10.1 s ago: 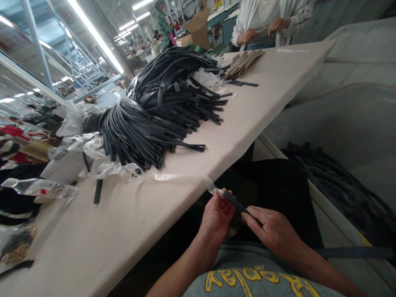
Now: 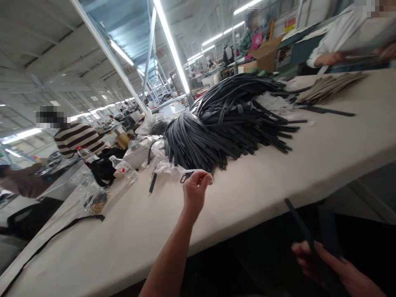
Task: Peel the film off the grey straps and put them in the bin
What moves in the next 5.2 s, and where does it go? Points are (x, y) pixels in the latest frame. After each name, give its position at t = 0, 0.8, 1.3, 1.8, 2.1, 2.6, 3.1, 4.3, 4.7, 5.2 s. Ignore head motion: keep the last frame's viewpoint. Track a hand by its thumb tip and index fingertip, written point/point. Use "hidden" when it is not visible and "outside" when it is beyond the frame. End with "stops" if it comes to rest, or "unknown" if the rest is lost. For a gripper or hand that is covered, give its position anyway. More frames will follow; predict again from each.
grey strap: (312, 246) (313, 211) (322, 253) (373, 292) outside outside outside (325, 275) (333, 280) (334, 278)
clear plastic film sleeve: (189, 172) (267, 225) (296, 251) (278, 245) (293, 246) (289, 247) (286, 248) (284, 254) (287, 251) (287, 252)
left hand: (209, 176)/(209, 178) (302, 258)/(290, 239) outside (301, 281)/(302, 287) (299, 250)/(303, 259) (305, 258)/(307, 266) (302, 255)/(304, 264) (318, 273)/(322, 276) (326, 274)/(326, 276) (316, 265)/(322, 271)
right hand: (310, 241)/(297, 250) (319, 215)/(296, 218) (319, 255)/(325, 276) (373, 286)/outside outside outside outside (349, 292)/(325, 267) (347, 291)/(328, 269) (339, 282)/(323, 265)

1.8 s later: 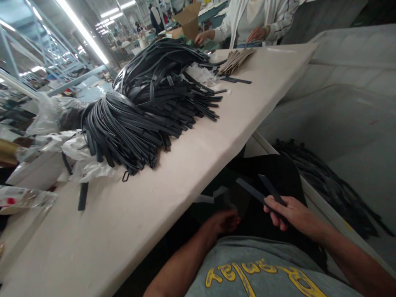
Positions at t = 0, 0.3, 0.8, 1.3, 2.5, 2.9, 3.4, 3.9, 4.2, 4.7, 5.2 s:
grey strap: (263, 199) (269, 222) (265, 221) (263, 220) (244, 201) (247, 202) (247, 200) (248, 200) (256, 202) (294, 235) (320, 241)
clear plastic film sleeve: (220, 195) (226, 192) (224, 195) (222, 196) (222, 200) (223, 198) (224, 198) (228, 195) (231, 199) (256, 213) (251, 214)
left hand: (235, 210)/(235, 214) (229, 194)/(232, 198) (233, 197)/(234, 202) (231, 196)/(233, 200) (241, 202)/(242, 202) (244, 201)/(244, 202) (239, 198)/(242, 199) (237, 197)/(240, 199) (232, 198)/(237, 199) (231, 192)/(242, 197) (258, 192)/(263, 192)
right hand: (263, 196)/(266, 211) (272, 225)/(286, 245) (269, 225)/(280, 239) (269, 226)/(276, 236) (254, 205)/(243, 196) (253, 205)/(245, 196) (249, 202)/(243, 195) (245, 202)/(242, 201) (254, 198)/(246, 191) unknown

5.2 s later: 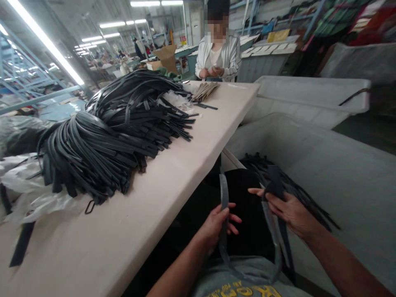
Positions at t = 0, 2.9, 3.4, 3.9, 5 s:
grey strap: hidden hidden hidden (219, 217) (231, 244)
clear plastic film sleeve: hidden hidden (48, 204) (129, 214) (168, 205)
left hand: (229, 207)/(234, 206) (111, 234)/(121, 224) (77, 196)/(72, 206) (169, 215)/(169, 220) (201, 213)/(204, 216)

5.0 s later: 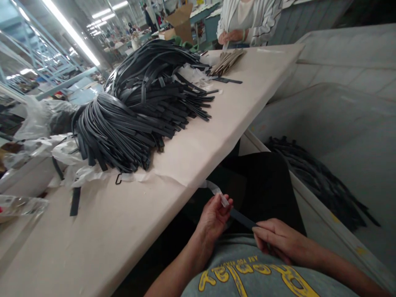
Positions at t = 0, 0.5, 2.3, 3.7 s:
grey strap: (251, 224) (247, 213) (243, 200) (329, 264)
clear plastic film sleeve: (186, 183) (193, 184) (227, 194) (256, 224)
left hand: (219, 193)/(221, 196) (233, 201)/(232, 203) (237, 198)/(239, 200) (253, 193)/(256, 191)
right hand: (249, 228)/(260, 249) (243, 213)/(251, 232) (249, 203)/(242, 195) (362, 177)/(335, 180)

